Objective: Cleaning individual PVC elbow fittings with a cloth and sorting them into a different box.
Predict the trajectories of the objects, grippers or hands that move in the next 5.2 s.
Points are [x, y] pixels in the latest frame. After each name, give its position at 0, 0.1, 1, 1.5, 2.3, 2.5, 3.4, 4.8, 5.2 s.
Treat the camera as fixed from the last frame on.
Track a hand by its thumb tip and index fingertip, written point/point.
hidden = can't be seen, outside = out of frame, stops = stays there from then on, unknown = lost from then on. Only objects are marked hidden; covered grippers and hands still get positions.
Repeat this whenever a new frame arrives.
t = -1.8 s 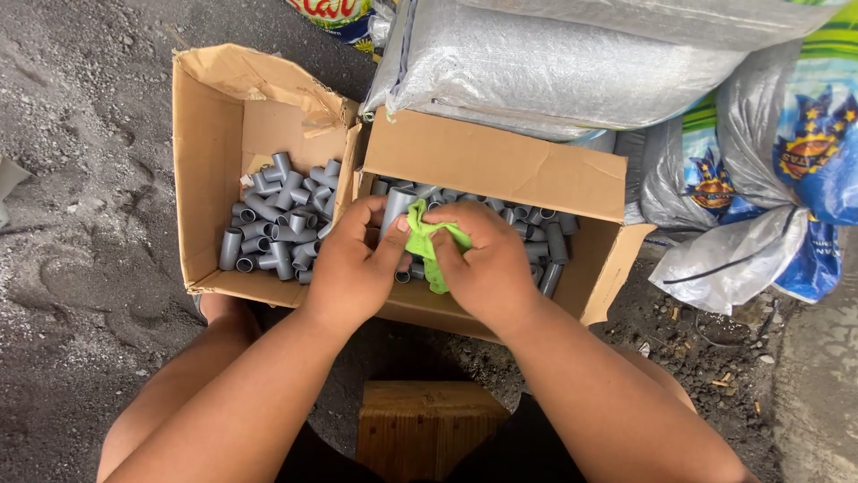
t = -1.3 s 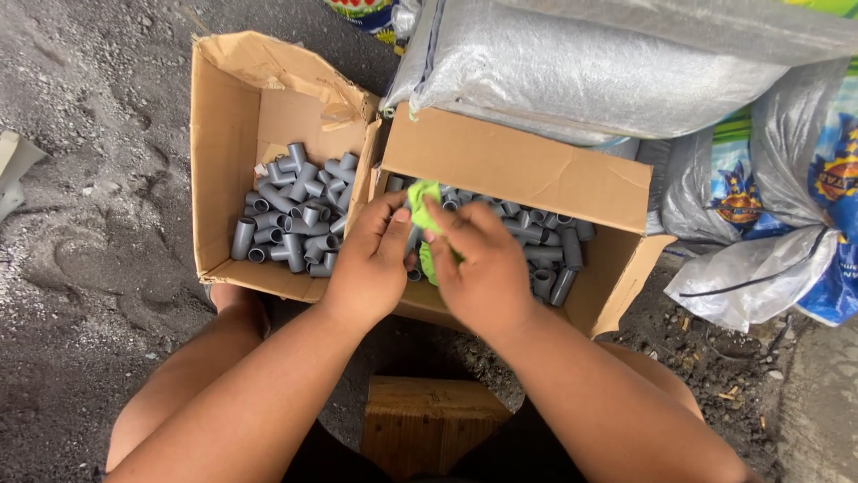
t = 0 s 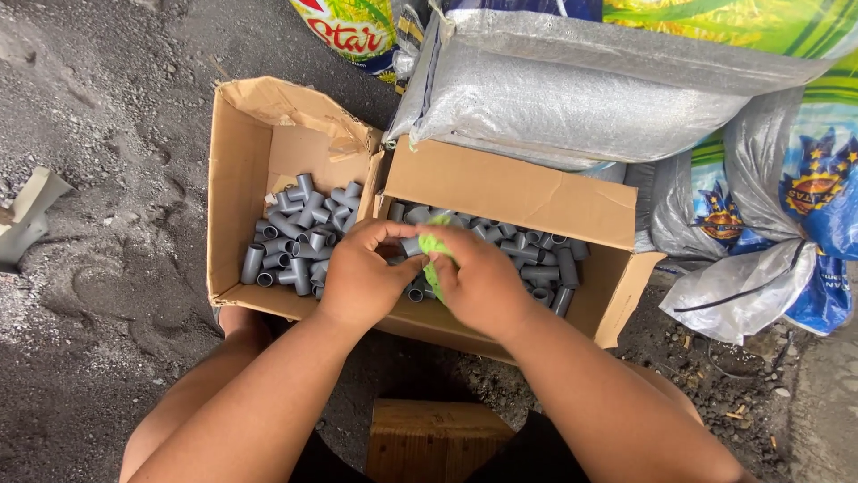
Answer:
gray PVC tee fitting: [412, 247] [421, 238] [408, 251] [406, 253] [422, 238] [415, 242] [418, 237] [423, 250] [343, 277]
lime green cloth: [433, 251] [443, 265] [432, 248] [430, 262] [441, 267] [433, 260] [441, 262] [528, 327] [652, 375]
left hand: [421, 257]/[415, 233] [420, 256]/[413, 235] [425, 257]/[409, 246] [422, 256]/[407, 245] [425, 254]/[409, 250] [424, 251]/[407, 252] [410, 232]/[392, 236] [393, 265]/[384, 254] [332, 301]/[314, 281]
right hand: [440, 251]/[426, 221] [448, 238]/[436, 204] [437, 250]/[431, 233] [444, 258]/[426, 229] [456, 244]/[441, 213] [446, 255]/[426, 223] [455, 245]/[435, 214] [599, 281]/[578, 259] [796, 353]/[799, 321]

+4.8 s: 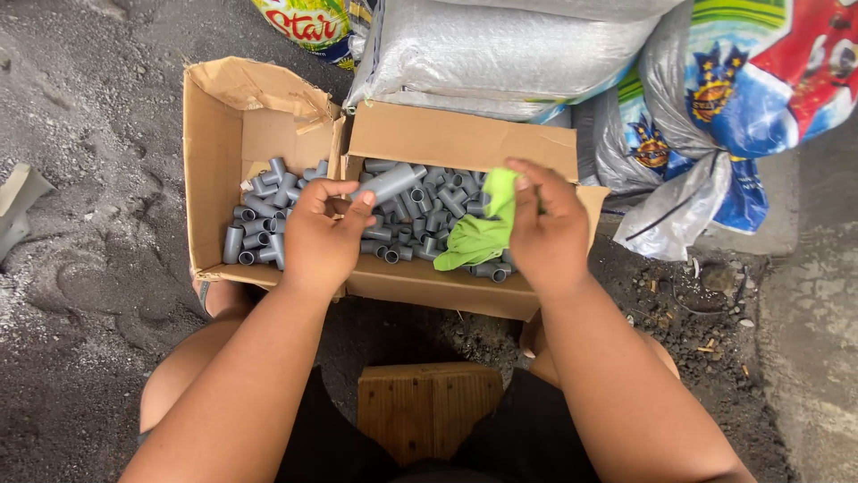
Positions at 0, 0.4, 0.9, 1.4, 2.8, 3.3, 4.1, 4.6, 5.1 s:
gray PVC tee fitting: [389, 184] [318, 199] [430, 277] [438, 291] [429, 277] [425, 270] [436, 258] [411, 196] [424, 232]
lime green cloth: [483, 229] [594, 260] [497, 310] [480, 287] [486, 278] [494, 281] [503, 278] [503, 263] [469, 253]
left hand: [364, 197]/[355, 191] [309, 219]/[293, 206] [415, 290]/[403, 273] [444, 294]/[439, 286] [420, 293]/[409, 288] [416, 289]/[406, 282] [425, 283]/[414, 264] [392, 225]/[395, 204] [417, 253]/[413, 234]
right hand: [535, 178]/[514, 160] [697, 210]/[694, 183] [505, 284]/[493, 269] [471, 283]/[463, 263] [459, 289]/[444, 258] [442, 282]/[435, 262] [447, 284]/[434, 263] [500, 210]/[491, 192] [454, 244]/[448, 228]

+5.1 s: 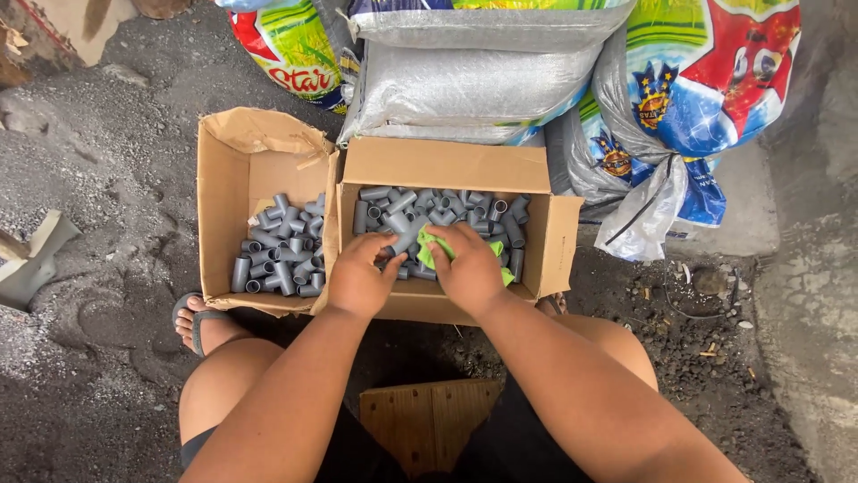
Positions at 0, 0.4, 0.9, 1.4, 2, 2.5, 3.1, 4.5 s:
gray PVC tee fitting: [405, 235] [406, 239] [410, 247] [414, 256] [420, 267] [424, 261] [402, 259] [401, 256]
lime green cloth: [448, 251] [470, 264] [437, 255] [439, 254] [438, 261] [444, 259] [445, 251] [428, 258]
left hand: [400, 255]/[395, 237] [405, 263]/[400, 246] [411, 266]/[405, 250] [412, 267]/[413, 257] [424, 279]/[422, 268] [421, 278]/[415, 256] [409, 264]/[396, 250] [402, 257]/[401, 249]
right hand: [433, 244]/[427, 230] [417, 257]/[409, 244] [430, 249]/[422, 237] [437, 244]/[428, 227] [426, 251]/[441, 255] [434, 242]/[443, 233] [424, 260]/[416, 247] [424, 256]/[416, 244]

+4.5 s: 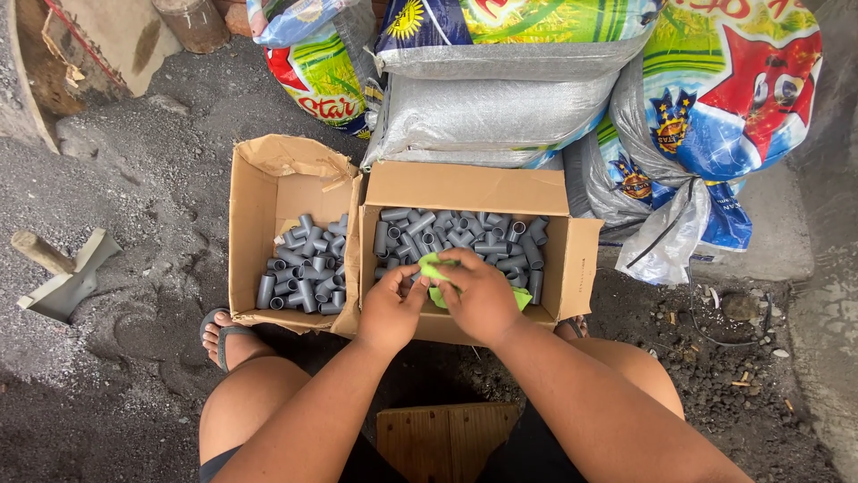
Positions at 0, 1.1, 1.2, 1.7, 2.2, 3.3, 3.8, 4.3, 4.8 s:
gray PVC tee fitting: [418, 278] [427, 274] [421, 278] [421, 277] [409, 282] [427, 275] [424, 278] [434, 290] [425, 286]
left hand: [419, 279]/[419, 271] [425, 282]/[419, 271] [426, 283]/[419, 273] [422, 280]/[418, 271] [417, 279]/[413, 273] [420, 281]/[423, 267] [429, 288]/[426, 268] [438, 301]/[436, 282] [435, 284]/[425, 286]
right hand: [441, 278]/[433, 266] [446, 276]/[439, 264] [444, 279]/[436, 265] [445, 274]/[443, 261] [431, 289]/[431, 281] [447, 281]/[449, 273] [450, 270]/[445, 248] [449, 260]/[452, 270] [442, 262]/[457, 275]

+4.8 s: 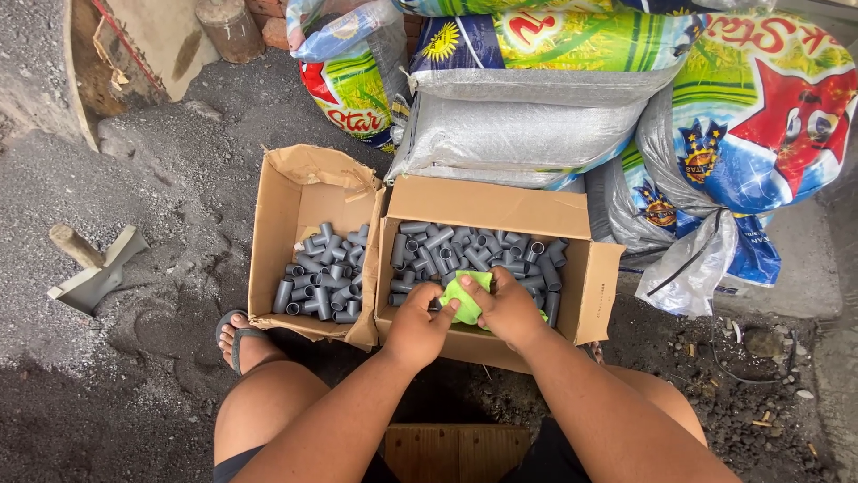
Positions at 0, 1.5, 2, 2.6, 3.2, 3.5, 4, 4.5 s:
gray PVC tee fitting: [444, 301] [423, 286] [421, 285] [427, 292] [437, 303] [439, 304] [439, 306] [428, 306]
lime green cloth: [466, 294] [454, 292] [484, 297] [494, 302] [472, 297] [466, 294] [470, 298] [494, 305]
left hand: [454, 300]/[444, 301] [439, 290]/[427, 287] [425, 284]/[425, 291] [427, 277]/[424, 292] [418, 280]/[425, 291] [427, 279]/[424, 284] [422, 281]/[435, 297] [417, 276]/[432, 293]
right hand: [463, 278]/[476, 292] [452, 299]/[458, 283] [441, 312]/[447, 285] [445, 304]/[449, 296] [454, 303]/[456, 288] [449, 298]/[454, 283] [452, 298]/[455, 281] [446, 317]/[443, 297]

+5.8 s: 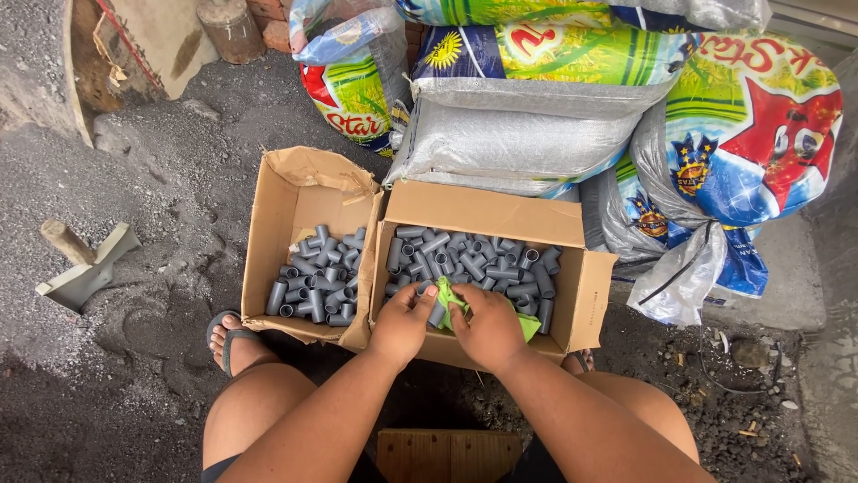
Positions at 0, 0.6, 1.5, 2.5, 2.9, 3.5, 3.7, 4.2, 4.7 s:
gray PVC tee fitting: [434, 310] [424, 311] [429, 311] [430, 296] stops
lime green cloth: [464, 305] [484, 308] [489, 308] [462, 306] [458, 305] [457, 301] [452, 299] [454, 306] [460, 307]
left hand: [428, 285]/[430, 291] [414, 284]/[431, 297] [423, 288]/[434, 290] [436, 296]/[429, 277] [447, 308]/[438, 284] [439, 303]/[432, 283] [439, 301]/[426, 278] [440, 307]/[430, 275] [440, 310]/[436, 281]
right hand: [453, 305]/[454, 287] [445, 315]/[446, 293] [444, 314]/[446, 298] [460, 298]/[452, 288] [457, 300]/[456, 287] [470, 287]/[471, 273] [457, 302]/[460, 283] [472, 303]/[462, 301] [486, 290]/[483, 285]

